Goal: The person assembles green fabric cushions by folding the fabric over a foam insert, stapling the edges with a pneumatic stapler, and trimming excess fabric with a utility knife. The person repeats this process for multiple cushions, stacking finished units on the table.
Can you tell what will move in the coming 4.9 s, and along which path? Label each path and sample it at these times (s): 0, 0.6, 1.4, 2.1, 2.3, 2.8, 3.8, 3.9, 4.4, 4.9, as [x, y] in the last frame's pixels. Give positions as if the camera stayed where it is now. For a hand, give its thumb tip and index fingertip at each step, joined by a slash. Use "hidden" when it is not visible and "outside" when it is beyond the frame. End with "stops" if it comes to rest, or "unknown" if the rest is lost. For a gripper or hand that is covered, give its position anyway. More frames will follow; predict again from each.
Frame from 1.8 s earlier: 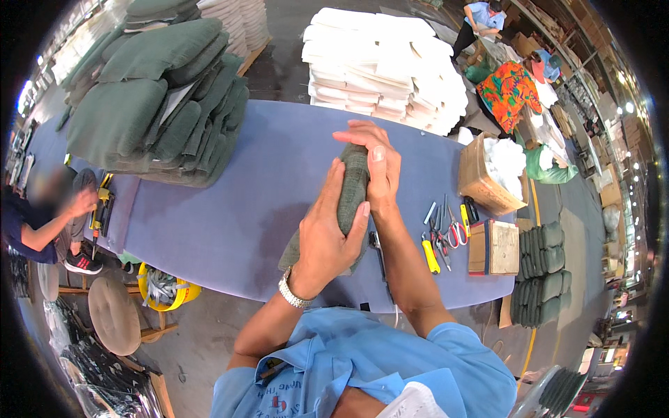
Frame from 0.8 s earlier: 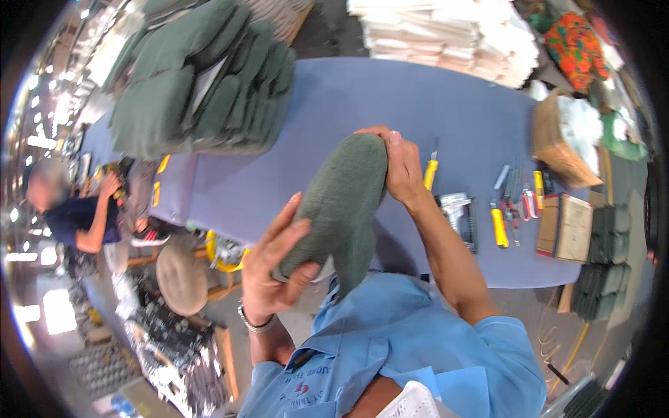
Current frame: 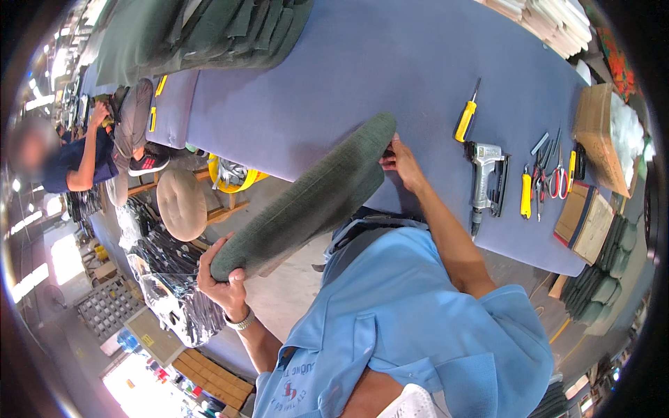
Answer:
green fabric cushion with foam insert: [308, 201] [367, 145] [357, 175] [381, 191] [386, 193] [387, 190] [386, 193] [385, 198] [396, 205] [394, 205]
left hand: [243, 270]/[218, 239] [248, 182]/[267, 173] [308, 208]/[319, 206] [309, 156]/[301, 140] [393, 163]/[400, 129] [423, 140]/[433, 123] [426, 139]/[431, 120] [425, 156]/[437, 123] [425, 164]/[443, 131] [423, 165]/[436, 141]
right hand: [397, 132]/[379, 144] [481, 27]/[454, 29] [450, 87]/[427, 82] [441, 161]/[450, 148] [433, 155]/[439, 155] [431, 145]/[427, 146] [433, 144]/[441, 138] [436, 149]/[441, 144] [442, 168]/[444, 163] [437, 164]/[432, 183]

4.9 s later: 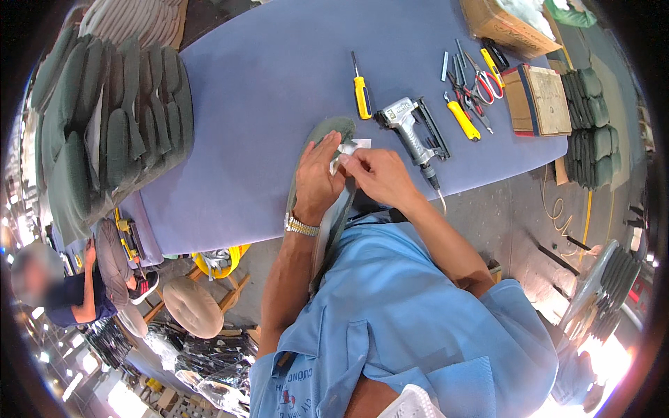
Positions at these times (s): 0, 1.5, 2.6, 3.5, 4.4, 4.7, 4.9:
green fabric cushion with foam insert: [334, 214] [310, 203] [332, 199] [302, 182] [327, 210] [296, 181] [294, 181]
silver pneumatic stapler: [411, 131] [411, 131] [400, 113] [374, 140] [369, 149] stops
left hand: [342, 163]/[338, 136] [327, 125]/[327, 107] [342, 145]/[317, 118] [344, 155]/[327, 117] [334, 160]/[317, 122] [339, 160]/[322, 125] [342, 160]/[323, 124]
right hand: [344, 157]/[356, 175] [337, 140]/[334, 166] [401, 135]/[411, 102] [380, 169]/[365, 132] [372, 177]/[356, 134] stops

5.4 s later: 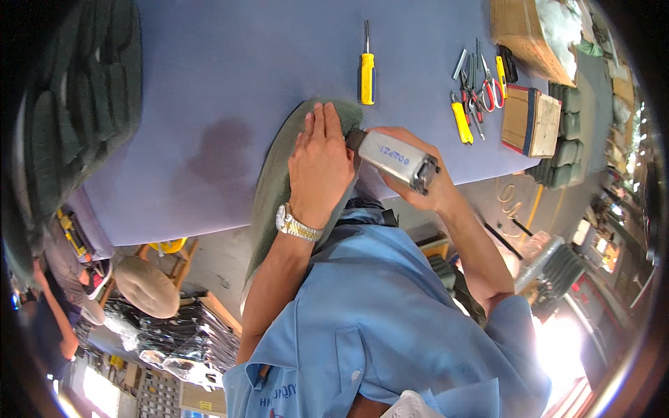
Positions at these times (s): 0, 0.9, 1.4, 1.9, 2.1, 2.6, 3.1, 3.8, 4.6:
green fabric cushion with foam insert: [280, 180] [308, 203] [310, 191] [288, 105] [263, 135] [250, 145] [230, 171] [210, 157] [244, 145]
silver pneumatic stapler: [393, 158] [414, 167] stops
left hand: [343, 149]/[326, 104] [272, 214]/[250, 183] [248, 258]/[256, 239] [258, 190]/[265, 173] [246, 192]/[256, 174] [241, 201]/[249, 181] [263, 221]/[228, 220] [248, 228]/[222, 219] [272, 215]/[235, 208]
right hand: [384, 181]/[375, 135] [357, 130]/[354, 108] [370, 86]/[352, 69] [307, 209]/[280, 204] [293, 210]/[283, 211] [264, 223]/[270, 215] [239, 223]/[255, 209] [234, 221]/[250, 215] [279, 216]/[282, 213]

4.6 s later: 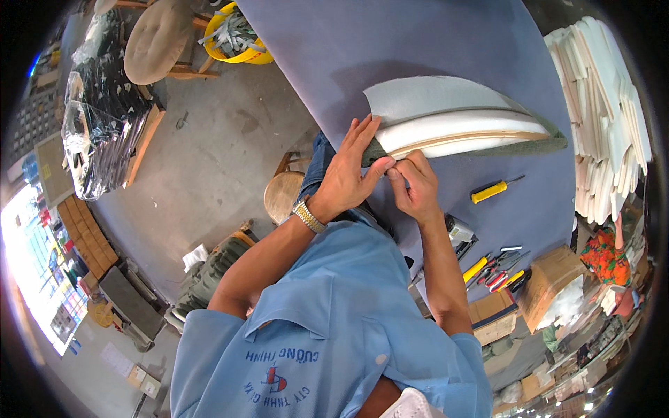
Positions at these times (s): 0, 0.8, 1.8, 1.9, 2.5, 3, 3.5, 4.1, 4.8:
green fabric cushion with foam insert: [458, 125] [458, 127] [459, 141] [457, 141] [452, 128] [454, 122] [453, 122] [448, 135] [456, 146]
silver pneumatic stapler: [459, 235] [453, 233] [402, 217] [399, 215] [408, 199] [406, 201] [389, 194] [379, 205] [452, 221]
left hand: [390, 163]/[376, 120] [392, 159]/[376, 108] [374, 175]/[389, 123] [374, 173]/[388, 122] [365, 166]/[368, 123] [370, 154]/[378, 124] [363, 152]/[378, 127] [356, 167]/[372, 140] [345, 127]/[389, 102]
right hand: [388, 170]/[392, 171] [447, 241]/[472, 235] [384, 222]/[409, 181] [380, 221]/[406, 180] [386, 204]/[406, 166] [383, 205]/[408, 168] [371, 202]/[397, 161] [359, 214]/[389, 169] [441, 228]/[467, 221]

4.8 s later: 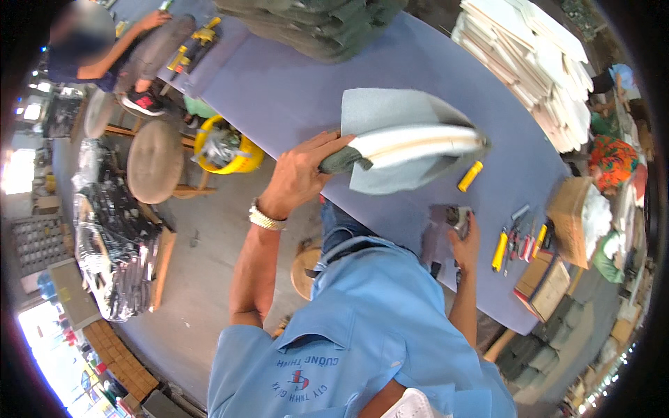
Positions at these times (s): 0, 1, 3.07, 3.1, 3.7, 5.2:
green fabric cushion with foam insert: [408, 142] [372, 123] [449, 160] [449, 160] [450, 158] [446, 167]
large yellow utility knife: [500, 251] [500, 251] [547, 160] [547, 155] [492, 126] [478, 138]
left hand: [331, 169]/[350, 135] [359, 150]/[368, 140] [464, 103]/[463, 99] [464, 103]/[462, 99] [462, 99]/[456, 99] [457, 99]/[456, 101]
right hand: [450, 231]/[468, 213] [405, 147]/[403, 139] [546, 170]/[542, 146] [543, 163]/[538, 141] [481, 118]/[491, 107] [467, 131]/[478, 122]

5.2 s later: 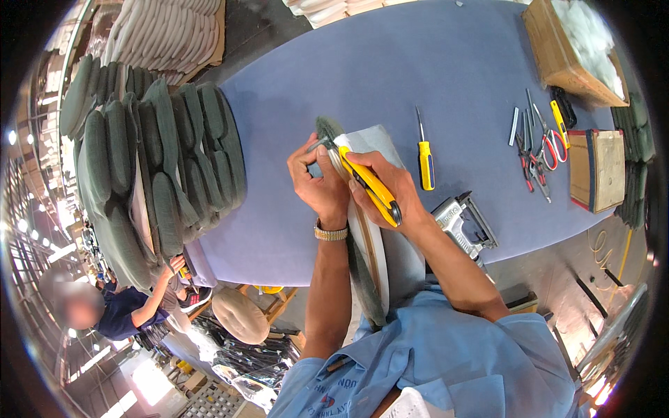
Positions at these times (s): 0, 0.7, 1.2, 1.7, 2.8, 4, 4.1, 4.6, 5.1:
green fabric cushion with foam insert: [374, 232] [363, 222] [369, 220] [368, 222] [372, 225] [372, 224] [372, 224] [374, 225] [366, 221]
large yellow utility knife: [369, 184] [380, 180] [379, 164] [371, 165] [367, 172] [367, 167] [367, 166] [374, 168] [403, 174]
left hand: [321, 149]/[322, 153] [303, 144]/[294, 138] [329, 158]/[326, 152] [317, 156]/[313, 155] [324, 151]/[320, 149] [313, 149]/[314, 151] [318, 149]/[316, 150] [315, 143]/[316, 142] [303, 154]/[301, 150]
right hand: [355, 184]/[355, 159] [361, 178]/[362, 151] [360, 166]/[361, 137] [353, 167]/[350, 139] [351, 175]/[354, 143] [349, 162]/[352, 138] [349, 162]/[352, 139] [357, 165]/[361, 141] [387, 165]/[395, 140]

